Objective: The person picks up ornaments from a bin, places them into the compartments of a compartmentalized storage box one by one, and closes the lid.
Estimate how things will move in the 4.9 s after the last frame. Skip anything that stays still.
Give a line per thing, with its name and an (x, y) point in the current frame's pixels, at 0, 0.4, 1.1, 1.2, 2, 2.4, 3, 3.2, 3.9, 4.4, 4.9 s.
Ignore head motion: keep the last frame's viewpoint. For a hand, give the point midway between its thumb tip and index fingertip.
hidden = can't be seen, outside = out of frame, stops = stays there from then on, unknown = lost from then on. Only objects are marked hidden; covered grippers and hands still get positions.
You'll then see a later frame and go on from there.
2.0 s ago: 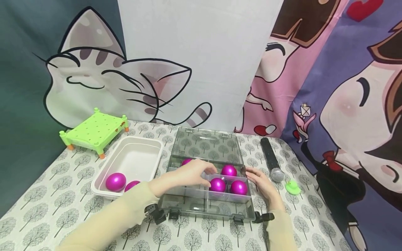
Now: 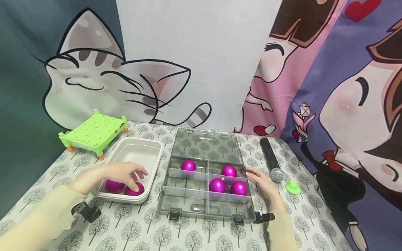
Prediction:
magenta ball ornament: (134, 190) (135, 189) (137, 188) (137, 188) (140, 171) (155, 158) (187, 157) (194, 164) (198, 179) stops
left hand: (141, 184) (138, 190) (138, 194) (138, 194) (145, 174) (158, 159) (191, 160) (199, 166) (202, 183) stops

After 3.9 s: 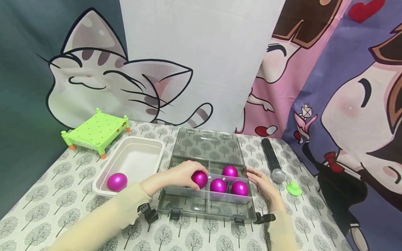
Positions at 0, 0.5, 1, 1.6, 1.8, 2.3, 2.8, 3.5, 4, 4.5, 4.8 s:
left hand: (203, 183) (204, 184) (204, 185) (203, 185) (203, 185) (203, 185) (200, 183) (175, 167) (143, 160) (131, 165) (128, 173)

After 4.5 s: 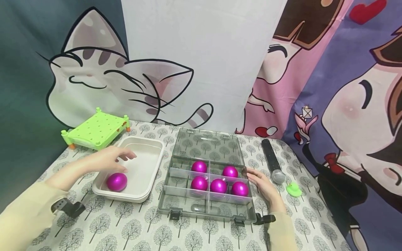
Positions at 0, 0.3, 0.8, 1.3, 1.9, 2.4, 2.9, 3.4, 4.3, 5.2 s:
magenta ball ornament: (117, 182) (117, 182) (116, 183) (117, 185) (117, 184) (119, 180) (132, 165) (154, 162) (179, 176) (180, 177)
left hand: (131, 165) (128, 173) (122, 184) (122, 189) (122, 191) (125, 182) (138, 167) (159, 164) (186, 177) (187, 177)

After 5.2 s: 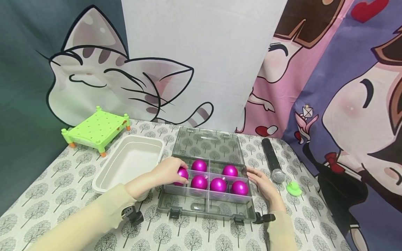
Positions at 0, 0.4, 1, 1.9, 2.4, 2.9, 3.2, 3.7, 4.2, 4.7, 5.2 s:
left hand: (187, 176) (187, 178) (184, 173) (182, 142) (184, 127) (183, 121) (182, 125) (181, 132) (181, 134) (177, 140) (176, 139)

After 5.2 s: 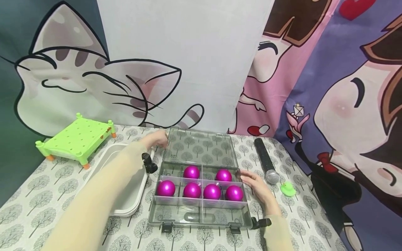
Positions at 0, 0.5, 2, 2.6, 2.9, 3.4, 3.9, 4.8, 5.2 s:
translucent gray storage box lid: (200, 147) (201, 143) (205, 140) (207, 145) (207, 150) (208, 159) (206, 169) (203, 182) (203, 185)
left hand: (166, 144) (166, 138) (165, 135) (161, 134) (158, 142) (156, 154) (155, 163) (153, 178) (151, 178)

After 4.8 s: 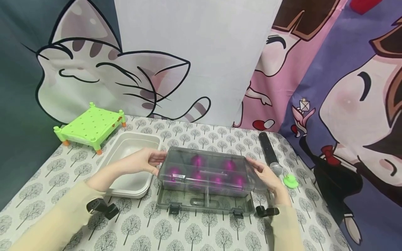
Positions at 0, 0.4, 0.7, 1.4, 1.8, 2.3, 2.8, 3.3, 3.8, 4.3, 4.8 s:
translucent gray storage box lid: (210, 170) (209, 173) (208, 174) (207, 179) stops
left hand: (162, 165) (160, 165) (161, 165) (165, 160) (169, 165) (176, 194) (171, 206) stops
right hand: (248, 166) (249, 167) (249, 168) (251, 167) (245, 162) (198, 185) (179, 198) (178, 201) stops

